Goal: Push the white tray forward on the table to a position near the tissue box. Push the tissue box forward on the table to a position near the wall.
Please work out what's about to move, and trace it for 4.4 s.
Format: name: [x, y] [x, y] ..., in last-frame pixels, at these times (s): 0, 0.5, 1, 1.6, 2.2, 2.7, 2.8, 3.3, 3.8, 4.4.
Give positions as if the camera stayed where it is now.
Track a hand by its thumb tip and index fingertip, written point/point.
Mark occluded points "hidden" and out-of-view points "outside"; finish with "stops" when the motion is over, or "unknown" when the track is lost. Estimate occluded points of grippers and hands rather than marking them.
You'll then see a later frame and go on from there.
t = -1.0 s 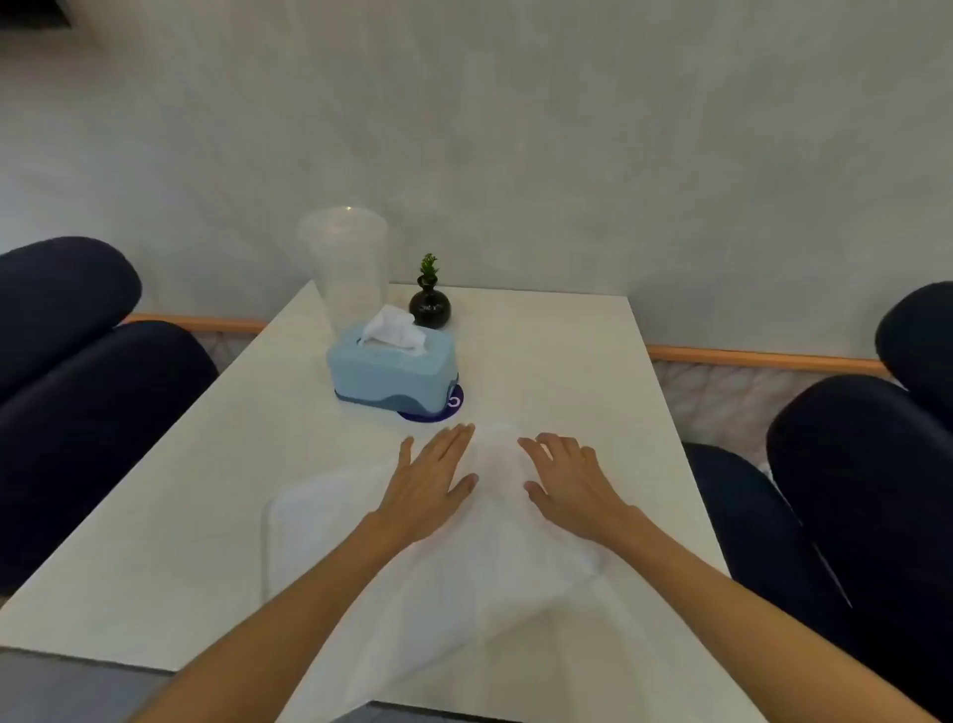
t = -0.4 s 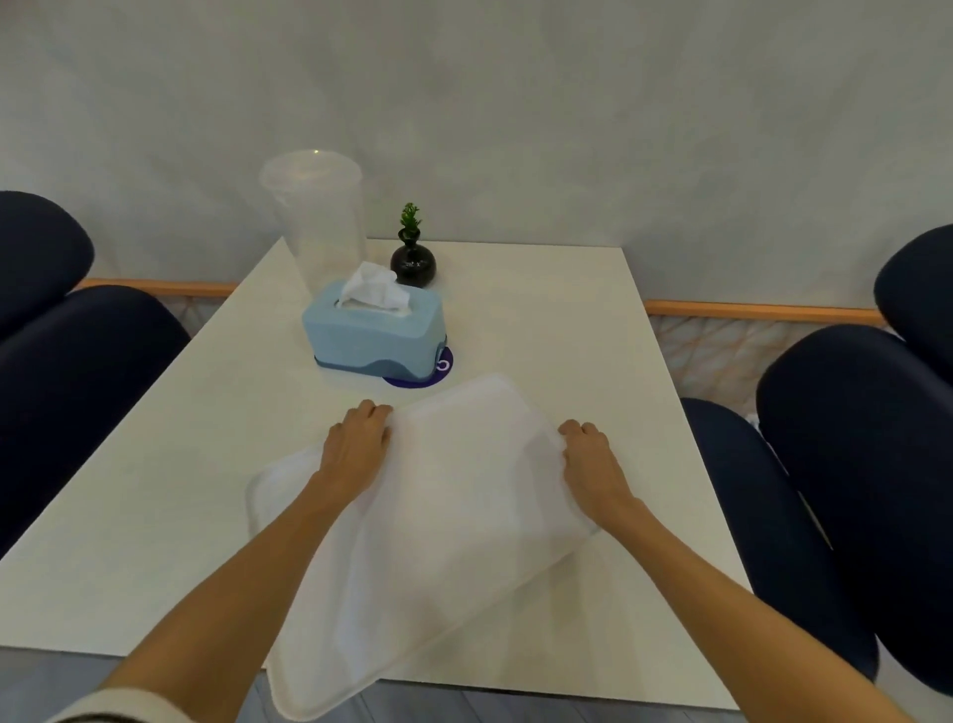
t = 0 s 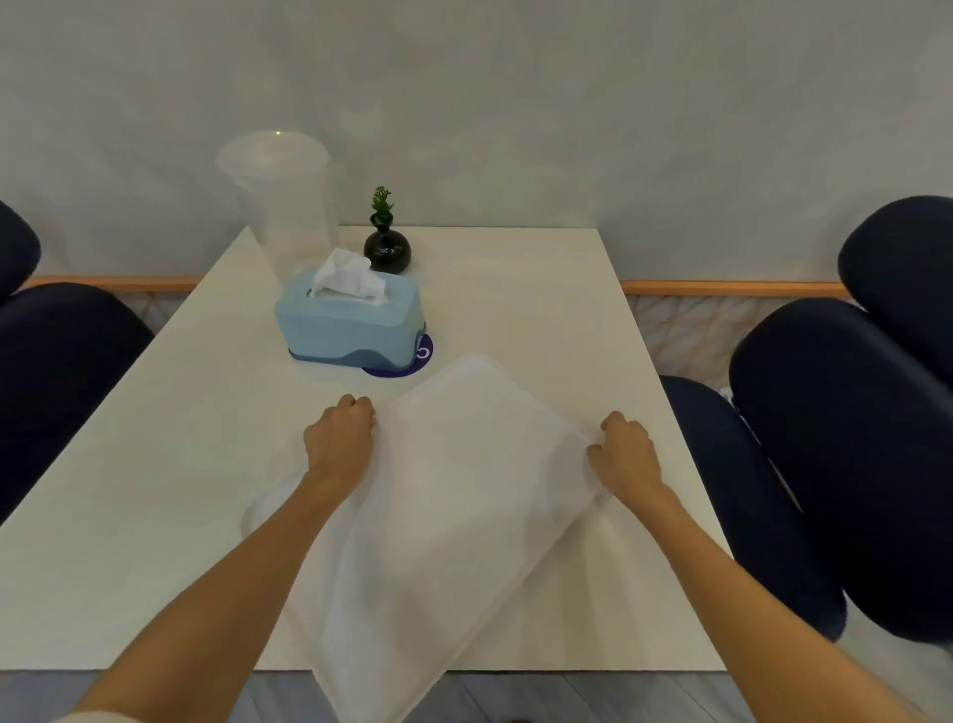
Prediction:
white plastic tray: [429, 514] [486, 493] [560, 451] [565, 453] [568, 428] stops
light blue tissue box: [351, 319] [351, 319] [351, 319] [351, 319] [351, 319] [352, 319] [354, 319] [436, 263] [539, 256] [548, 235]
left hand: [361, 413]/[361, 419] [389, 429]/[384, 437] [455, 420]/[450, 429] [467, 428]/[456, 430] [310, 342]/[304, 345] [289, 286]/[297, 313] [294, 288]/[304, 314] [377, 253]/[377, 263] [496, 237]/[494, 253] [514, 213]/[506, 236]
right hand: [598, 443]/[608, 428] [606, 475]/[610, 470] [665, 409]/[659, 407] [665, 399]/[661, 391] [472, 319]/[473, 303] [399, 298]/[405, 316] [396, 299]/[404, 312] [475, 249]/[485, 244] [580, 243]/[581, 249] [583, 214]/[583, 226]

